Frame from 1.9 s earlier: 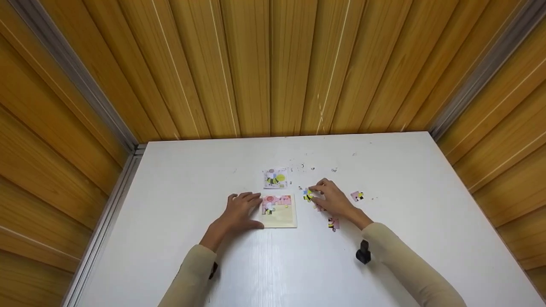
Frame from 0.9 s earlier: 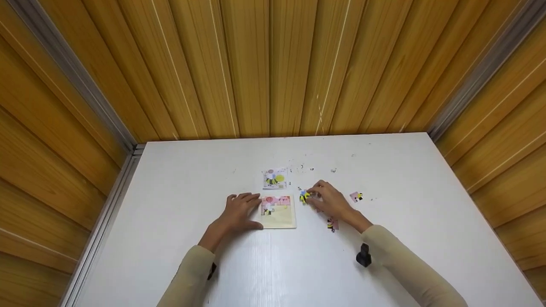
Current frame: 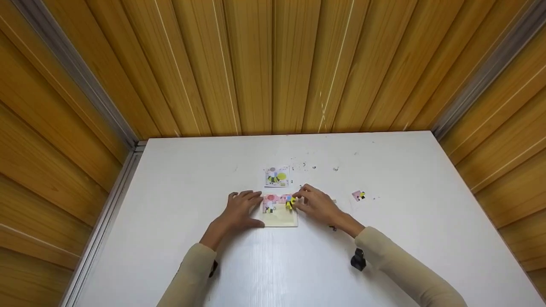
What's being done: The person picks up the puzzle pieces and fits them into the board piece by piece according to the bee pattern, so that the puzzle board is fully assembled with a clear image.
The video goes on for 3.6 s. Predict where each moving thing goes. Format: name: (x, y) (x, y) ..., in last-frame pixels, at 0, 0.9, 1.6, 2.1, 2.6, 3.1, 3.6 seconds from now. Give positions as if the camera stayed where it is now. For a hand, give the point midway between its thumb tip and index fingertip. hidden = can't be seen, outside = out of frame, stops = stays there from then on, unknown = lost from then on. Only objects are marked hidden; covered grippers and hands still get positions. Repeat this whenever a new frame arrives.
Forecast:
puzzle piece with striped bee body and blue wing: (291, 203) (278, 207) stops
right hand: (297, 204) (284, 211) (280, 211) (279, 210) (279, 211) (280, 211) (287, 208)

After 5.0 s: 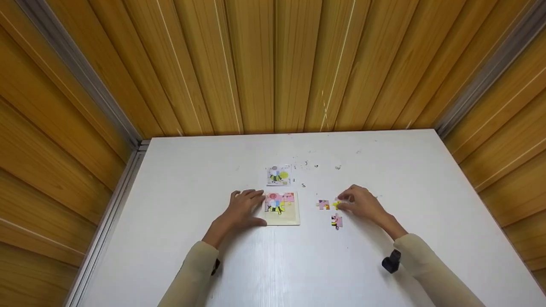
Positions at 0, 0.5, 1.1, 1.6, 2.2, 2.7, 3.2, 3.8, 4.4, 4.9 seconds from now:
puzzle piece with yellow bee face: (338, 205) (339, 206) (339, 206) (337, 205) (333, 200) (319, 200) (303, 202) (291, 206) (287, 206) (286, 207)
right hand: (343, 204) (345, 205) (347, 208) (346, 208) (343, 204) (327, 204) (311, 206) (300, 209) (296, 209) (290, 210)

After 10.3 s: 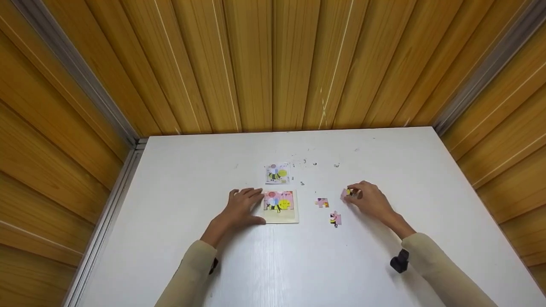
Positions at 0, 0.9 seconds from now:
pink corner puzzle piece with black and yellow patch: (347, 194) (309, 204)
right hand: (351, 197) (313, 207)

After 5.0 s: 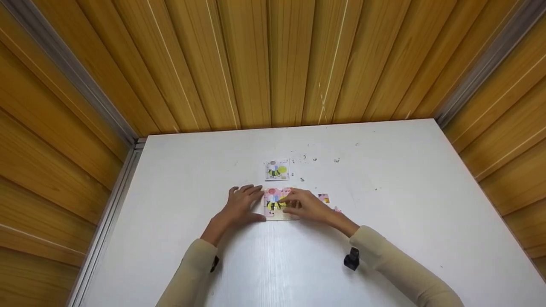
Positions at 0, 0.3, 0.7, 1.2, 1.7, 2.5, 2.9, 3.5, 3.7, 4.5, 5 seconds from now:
pink edge puzzle piece with bee stripes and legs: (336, 215) (336, 215) (336, 215) (335, 215) (329, 214) (324, 213) (314, 214) (295, 213) (287, 213) (279, 211) (277, 212)
right hand: (286, 211) (314, 212) (334, 212) (340, 216) (337, 216) (332, 217) (321, 216) (302, 215) (295, 215) (284, 212) (280, 214)

